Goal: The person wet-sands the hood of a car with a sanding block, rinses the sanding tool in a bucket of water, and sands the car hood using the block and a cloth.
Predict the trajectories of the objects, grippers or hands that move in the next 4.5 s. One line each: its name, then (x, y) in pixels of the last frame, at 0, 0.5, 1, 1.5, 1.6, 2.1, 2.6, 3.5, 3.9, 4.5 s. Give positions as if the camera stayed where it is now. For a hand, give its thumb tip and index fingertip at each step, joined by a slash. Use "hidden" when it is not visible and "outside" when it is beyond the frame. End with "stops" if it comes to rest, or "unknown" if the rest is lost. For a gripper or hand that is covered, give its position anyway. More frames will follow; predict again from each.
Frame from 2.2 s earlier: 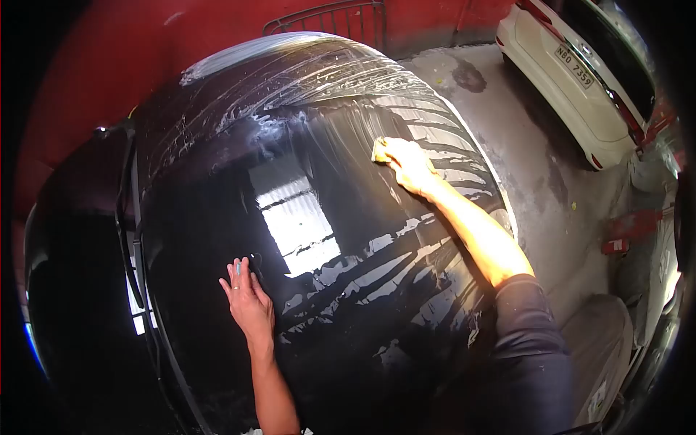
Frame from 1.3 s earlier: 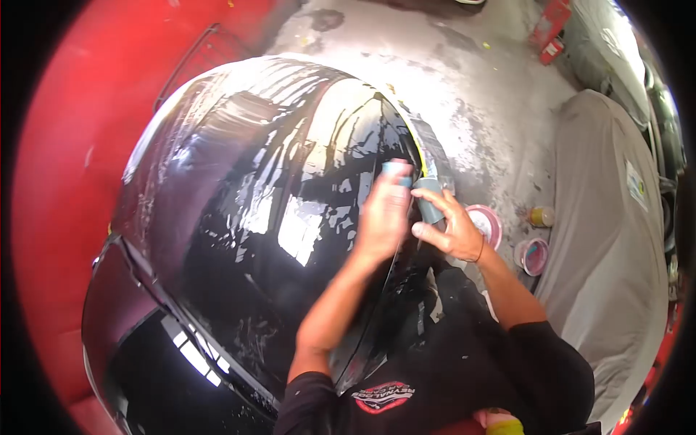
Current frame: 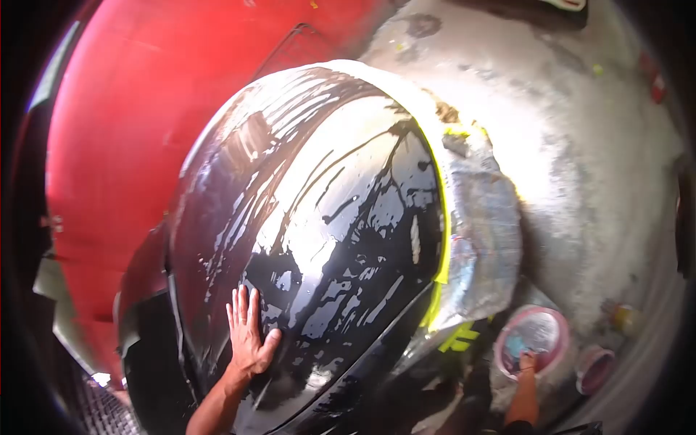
sanding block: hidden hidden (225, 188) (270, 166) (264, 166) (273, 145) (237, 136) (253, 120) (268, 114) (276, 76)
light blue cloth: (515, 346) (574, 287) (205, 210) (224, 183) (238, 153) (237, 171) (252, 164) (285, 150) (286, 147) (287, 144)
left hand: (279, 331)/(253, 291) (256, 335)/(239, 294) (255, 334)/(242, 293) (247, 189)/(235, 175) (253, 157)/(247, 144) (269, 177)/(260, 165) (319, 173)/(316, 151) (317, 165)/(326, 154) (318, 167)/(326, 147) (321, 167)/(323, 144)
right hand: (519, 351)/(520, 349) (570, 304)/(584, 283) (229, 205)/(223, 194) (269, 184)/(263, 164) (262, 180)/(262, 166) (271, 164)/(267, 151) (243, 141)/(236, 138) (254, 123)/(253, 120) (265, 114)/(265, 112) (278, 84)/(278, 82)

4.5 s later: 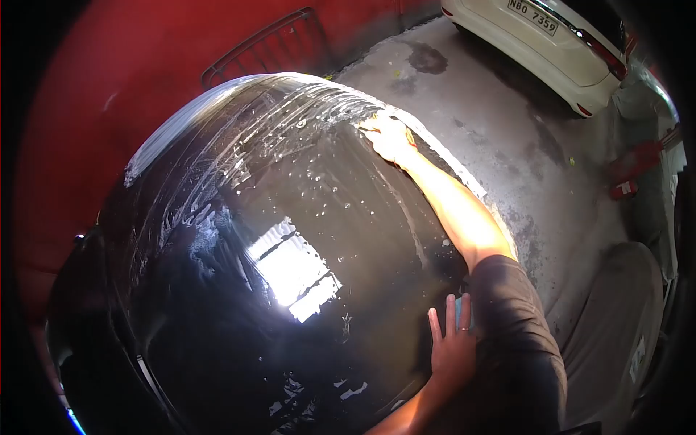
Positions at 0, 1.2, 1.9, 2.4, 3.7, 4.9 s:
sanding block: (371, 125) (461, 199) (340, 126) (323, 143) (315, 188) (369, 270)
right hand: (374, 142)/(368, 135) (459, 206)/(451, 195) (356, 144)/(351, 139) (337, 158)/(334, 151) (337, 207)/(324, 194) (373, 262)/(352, 254)

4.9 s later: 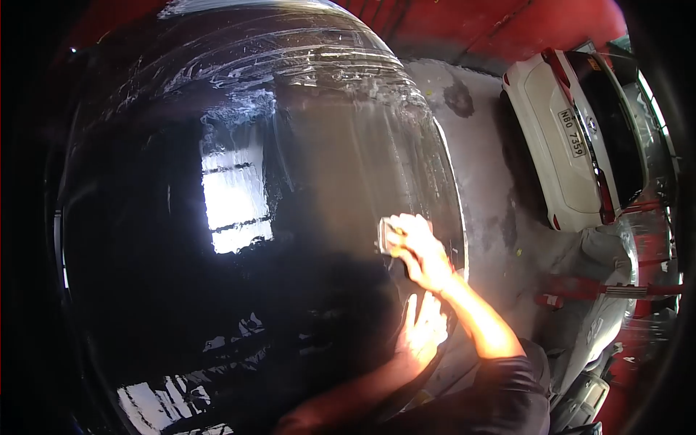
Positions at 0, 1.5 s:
sanding block: (388, 236) (340, 253)
right hand: (392, 231)/(385, 214) (355, 254)/(332, 244)

